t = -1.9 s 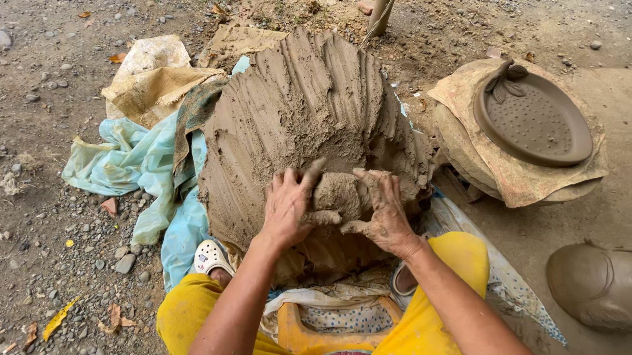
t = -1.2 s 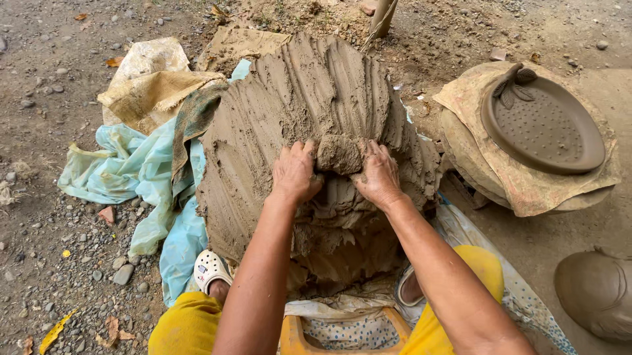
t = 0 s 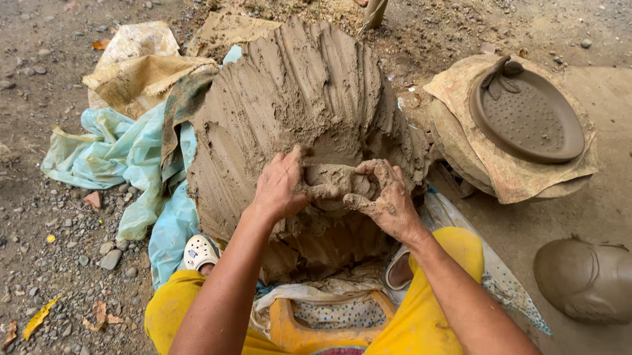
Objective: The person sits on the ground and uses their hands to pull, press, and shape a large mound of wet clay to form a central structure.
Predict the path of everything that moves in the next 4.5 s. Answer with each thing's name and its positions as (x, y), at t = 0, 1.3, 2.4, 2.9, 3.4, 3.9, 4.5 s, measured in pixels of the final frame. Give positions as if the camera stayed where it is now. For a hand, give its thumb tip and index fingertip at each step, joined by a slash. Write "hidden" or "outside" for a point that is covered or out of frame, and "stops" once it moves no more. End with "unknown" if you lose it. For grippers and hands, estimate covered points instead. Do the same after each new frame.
small lump of wet clay: (336, 182) (348, 155) (303, 169) (316, 191) (313, 144) (323, 188) (313, 138)
left hand: (306, 195)/(301, 147) (300, 142)/(313, 132) (255, 199)/(218, 189) (317, 221)/(273, 164) (269, 147)/(272, 125) (299, 223)/(284, 181) (268, 145)/(286, 120)
right hand: (348, 203)/(362, 164) (385, 169)/(390, 165) (336, 150)/(341, 116) (326, 230)/(345, 164) (349, 133)/(341, 109) (335, 228)/(355, 168) (353, 141)/(352, 135)

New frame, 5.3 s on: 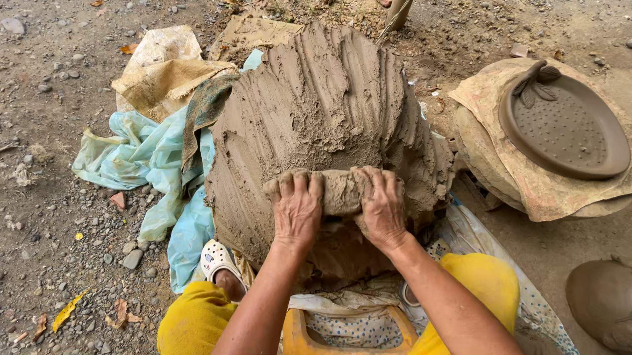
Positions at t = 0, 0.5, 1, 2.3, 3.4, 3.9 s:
small lump of wet clay: (339, 191) (337, 201) (338, 206) (328, 179) (337, 191) (342, 225)
left hand: (305, 196)/(314, 178) (317, 226)/(307, 179) (314, 212)/(322, 189) (295, 209)/(291, 179) (368, 258)/(372, 217) (349, 254)/(302, 206)
right hand: (365, 197)/(367, 179) (351, 228)/(368, 179) (352, 224)/(357, 199) (368, 172)/(376, 147) (413, 216)/(416, 200) (340, 255)/(376, 199)

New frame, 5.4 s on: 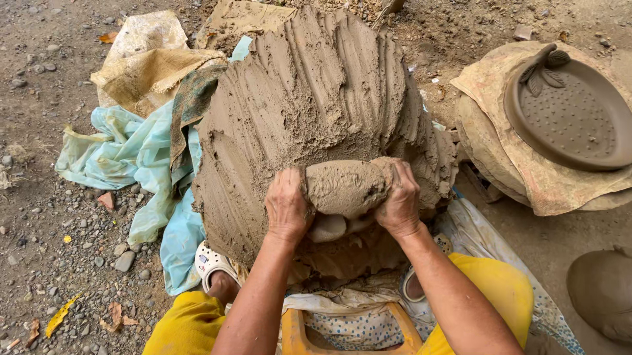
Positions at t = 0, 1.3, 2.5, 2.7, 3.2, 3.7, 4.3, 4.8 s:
small lump of wet clay: (345, 189) (346, 170) (353, 179) (354, 177) (349, 179) (346, 184) (345, 178) (358, 186)
left hand: (290, 191)/(297, 174) (300, 177)/(304, 151) (310, 197)/(305, 159) (314, 195)/(305, 158) (312, 197)/(302, 160) (308, 197)/(299, 162) (296, 191)/(301, 162) (302, 202)/(308, 172)
right hand: (373, 187)/(379, 161) (384, 175)/(389, 139) (347, 248)/(353, 237) (365, 257)/(362, 243) (370, 200)/(371, 195) (365, 208)/(366, 204) (384, 173)/(381, 180) (371, 299)/(368, 293)

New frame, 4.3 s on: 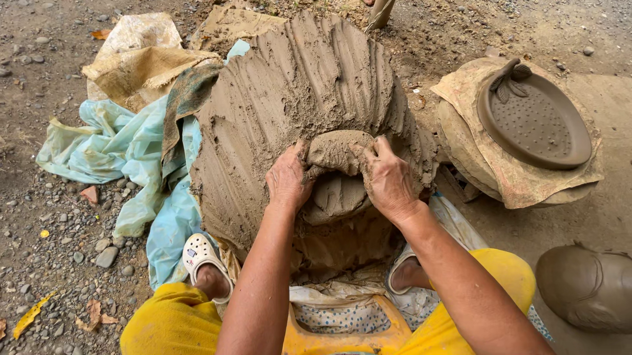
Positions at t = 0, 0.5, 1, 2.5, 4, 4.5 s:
small lump of wet clay: (339, 160) (349, 169) (345, 188) (340, 190) (345, 204) (356, 169)
left hand: (292, 173)/(298, 145) (297, 182)/(305, 154) (340, 227)/(314, 192) (272, 236)/(256, 218) (346, 234)/(327, 180) (319, 163)/(322, 156)
right hand: (374, 153)/(371, 160) (362, 262)/(359, 256) (477, 150)/(479, 107) (330, 220)/(329, 202) (363, 212)/(369, 172) (378, 175)/(383, 153)

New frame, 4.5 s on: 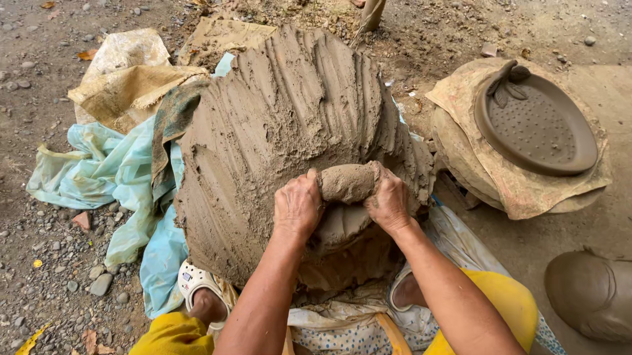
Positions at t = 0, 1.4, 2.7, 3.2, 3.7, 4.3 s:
small lump of wet clay: (347, 188) (342, 200) (324, 203) (326, 211) (327, 207) (327, 257)
left hand: (306, 186)/(309, 178) (356, 250)/(294, 195) (362, 244)/(364, 203) (332, 215)/(282, 178) (304, 222)/(298, 196) (306, 280)/(282, 230)
right hand: (370, 193)/(374, 169) (372, 192)/(372, 166) (377, 246)/(386, 232) (332, 233)/(358, 177) (356, 216)/(363, 189) (353, 281)/(373, 213)

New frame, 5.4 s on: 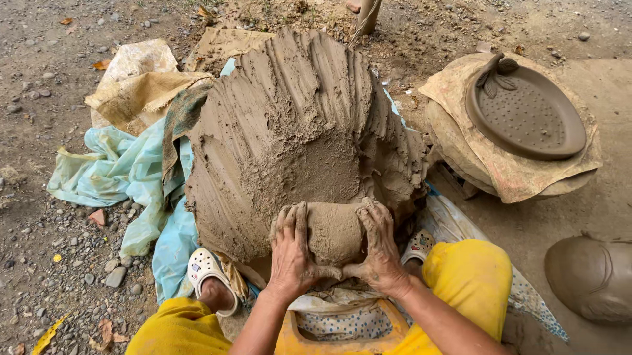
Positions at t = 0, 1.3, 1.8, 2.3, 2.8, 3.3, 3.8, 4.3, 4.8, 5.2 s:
small lump of wet clay: (334, 232) (333, 177) (336, 177) (335, 177) (336, 179) (338, 203) (339, 228) (340, 171) (338, 210) (341, 197)
left hand: (330, 264)/(302, 211) (300, 183)/(296, 173) (311, 186)/(297, 176) (312, 184)/(296, 167) (315, 189)/(295, 164) (308, 227)/(301, 193) (332, 252)/(317, 205) (303, 164)/(307, 160) (334, 241)/(310, 181) (314, 198)/(324, 172)
right hand: (343, 277)/(363, 211) (353, 185)/(363, 158) (316, 244)/(331, 211) (321, 238)/(326, 202) (326, 227)/(333, 203) (359, 219)/(360, 174) (336, 253)/(363, 216) (364, 162)/(369, 148) (347, 245)/(368, 192) (356, 209)/(365, 182)

